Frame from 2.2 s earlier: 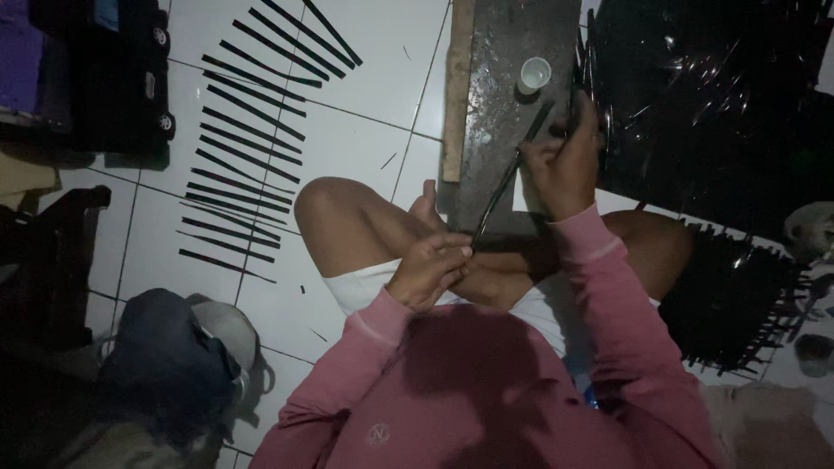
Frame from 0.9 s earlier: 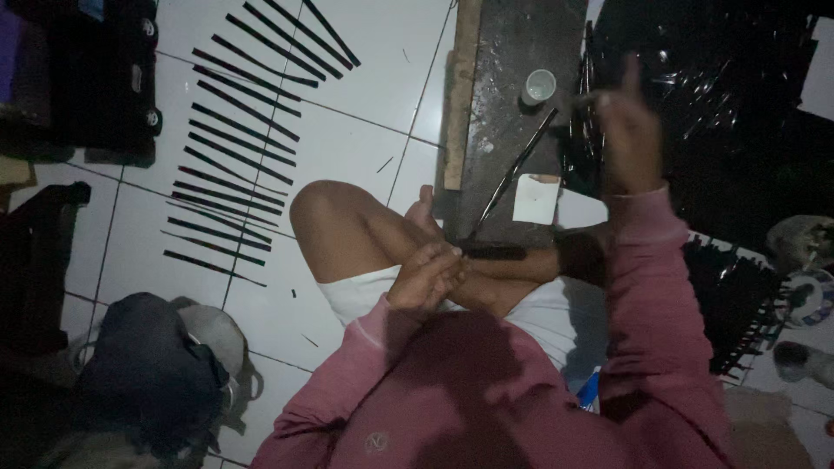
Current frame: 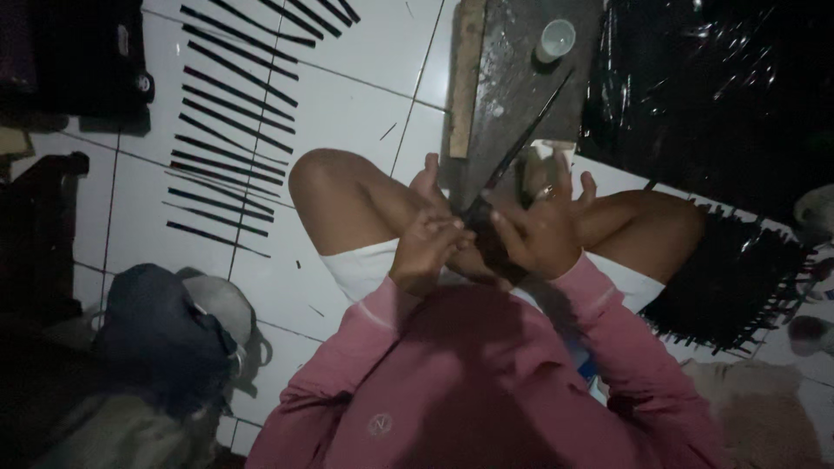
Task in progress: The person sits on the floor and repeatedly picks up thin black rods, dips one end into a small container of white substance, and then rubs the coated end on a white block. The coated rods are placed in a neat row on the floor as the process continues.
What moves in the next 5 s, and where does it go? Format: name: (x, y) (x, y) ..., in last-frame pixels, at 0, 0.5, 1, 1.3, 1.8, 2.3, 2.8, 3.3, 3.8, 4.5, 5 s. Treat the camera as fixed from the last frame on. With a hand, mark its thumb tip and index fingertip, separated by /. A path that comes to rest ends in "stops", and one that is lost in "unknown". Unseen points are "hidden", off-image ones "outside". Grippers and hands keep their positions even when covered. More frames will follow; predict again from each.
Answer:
thin black strip: (524, 141) (522, 147) (523, 146) (517, 148) (515, 150) (513, 144) outside outside outside outside outside
left hand: (456, 224)/(453, 217) (456, 227)/(451, 214) (458, 225)/(452, 212) (457, 222)/(455, 212) (450, 226)/(457, 220) (447, 222)/(451, 219) (329, 72)/(337, 57) outside/(374, 3) (383, 7)/(384, 28) (357, 9)/(371, 17) (368, 5)/(374, 14)
right hand: (499, 213)/(489, 195) (487, 229)/(477, 210) (483, 226)/(474, 206) (541, 157)/(534, 133) (539, 150)/(532, 130) (580, 89)/(573, 70) (636, 131)/(632, 110) (650, 180)/(659, 166) (616, 156)/(645, 129) (602, 153)/(649, 122) (608, 149)/(650, 120)

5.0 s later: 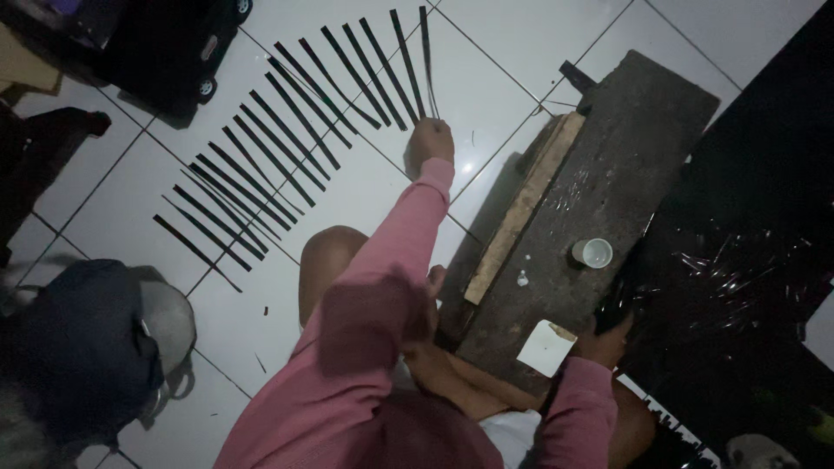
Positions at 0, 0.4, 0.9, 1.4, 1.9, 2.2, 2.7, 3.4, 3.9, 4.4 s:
thin black strip: (427, 63) (433, 61) (438, 79) stops
thin black strip: hidden hidden hidden hidden (664, 435) (605, 439) (521, 313) (516, 319) (517, 308) (526, 307)
left hand: (439, 120)/(440, 126) (445, 125)/(438, 125) (448, 136)/(435, 133) (449, 159)/(445, 184) (530, 386)/(566, 388) (544, 432)/(567, 414) (455, 350)/(461, 354) (442, 353)/(447, 353) (444, 342)/(451, 347) (446, 347)/(452, 339)
right hand: (591, 318)/(634, 310) (590, 319)/(634, 310) (593, 318)/(634, 310) (633, 340)/(680, 341) (643, 467)/outside (625, 448)/(698, 426) (594, 282)/(642, 261) (583, 284)/(635, 258) (579, 295)/(624, 265) (605, 271)/(659, 240)

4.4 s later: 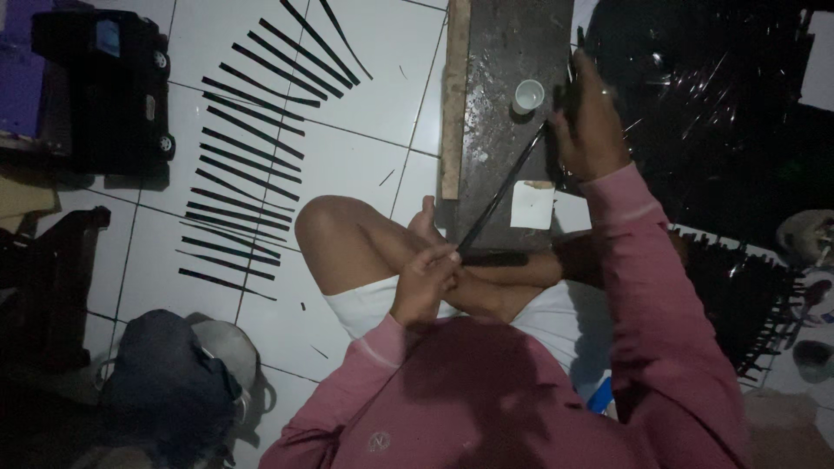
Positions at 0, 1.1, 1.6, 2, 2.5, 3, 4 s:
right hand: (555, 116)/(582, 57) (538, 122)/(546, 105) (544, 117)/(542, 105) (576, 121)/(555, 116) (531, 180)/(522, 173) (493, 244)/(483, 223) (515, 201)/(509, 184)

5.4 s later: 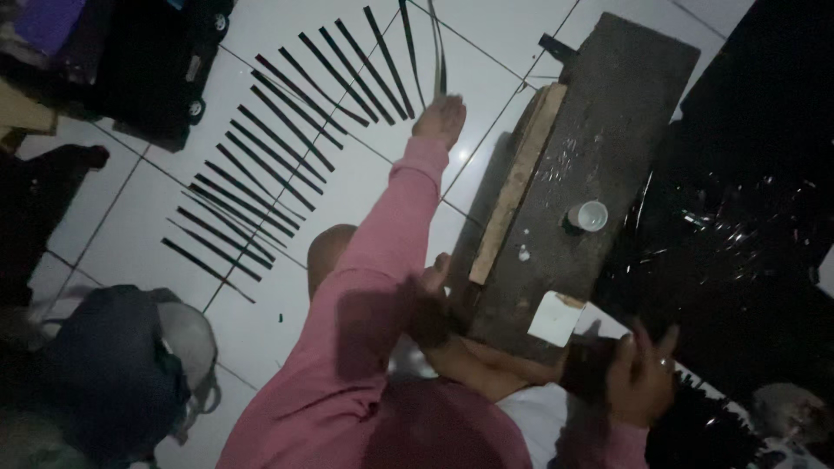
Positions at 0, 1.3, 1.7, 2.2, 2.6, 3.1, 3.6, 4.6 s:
thin black strip: (439, 50) (458, 89) stops
thin black strip: hidden hidden hidden hidden (649, 408) (542, 286) (530, 282) (541, 272)
left hand: (442, 117)/(465, 90) (440, 168)/(448, 162) (475, 224)/(483, 215) (583, 334)/(599, 315) (625, 412)/(647, 390) (480, 328)/(484, 327) (470, 329)/(474, 339) (467, 324)/(471, 333)
right hand: (629, 337)/(636, 321) (641, 290)/(692, 274) (687, 311)/(760, 299) (750, 364)/outside (668, 425)/(761, 393) (607, 234)/(652, 203) (604, 229)/(624, 208) (653, 231)/(649, 209)

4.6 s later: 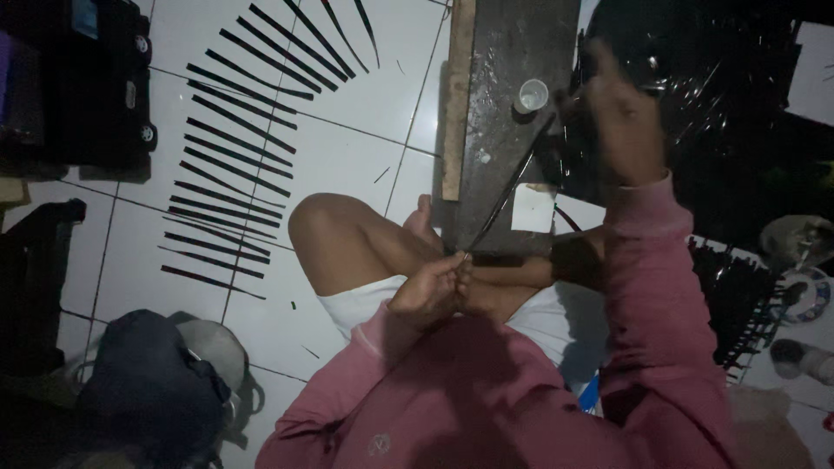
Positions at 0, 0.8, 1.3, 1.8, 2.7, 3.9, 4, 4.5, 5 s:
thin black strip: (512, 182) (508, 184) (513, 185) (512, 186) (506, 187) outside outside (373, 7) (374, 6)
left hand: (459, 254)/(465, 261) (453, 252)/(458, 264) (454, 259)/(463, 261) (453, 260)/(463, 261) (450, 259)/(449, 268) (376, 21)/(383, 18) (398, 47)/(400, 51) (415, 54)/(410, 76) (400, 95)/(403, 91)
right hand: (590, 93)/(583, 74) (548, 157)/(536, 150) (491, 251)/(481, 234) (484, 263)/(474, 246) (540, 164)/(534, 148) (614, 211)/(616, 196) (611, 217)/(614, 205) (562, 225)/(578, 195) (561, 220)/(575, 190)

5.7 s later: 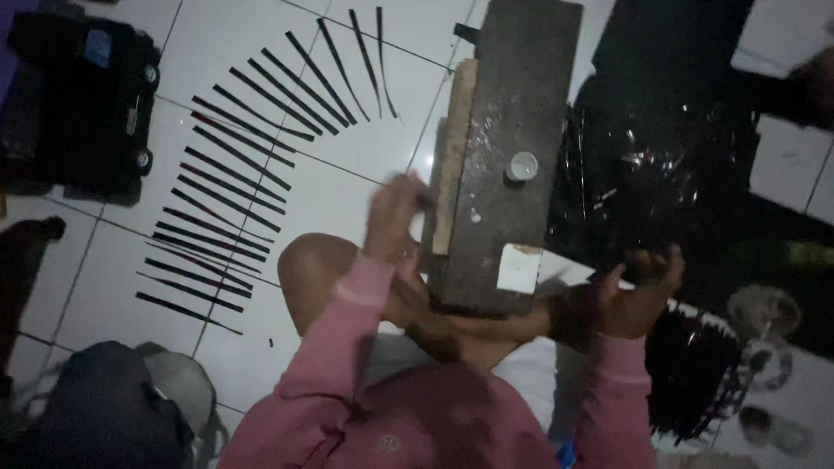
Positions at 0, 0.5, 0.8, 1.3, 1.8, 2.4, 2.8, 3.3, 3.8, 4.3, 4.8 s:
thin black strip: hidden (509, 227) (497, 226) (486, 240) (485, 235) (490, 233) (488, 238) (485, 241) (492, 233) stops
left hand: (415, 178)/(425, 197) (461, 291)/(465, 291) (440, 296)/(445, 293) (424, 288)/(416, 248) (417, 280)/(420, 248) (436, 303)/(436, 306) (438, 302)/(439, 311) (441, 304)/(444, 312) (436, 301)/(440, 310) stops
right hand: (618, 265)/(668, 246) (504, 265)/(506, 245) (529, 247)/(558, 215) (533, 207)/(565, 159) (547, 212)/(572, 159) (536, 181)/(569, 132) (547, 181)/(550, 159) (518, 183)/(529, 171) (595, 166)/(569, 166) (553, 202)/(540, 187) (525, 223)/(514, 211)

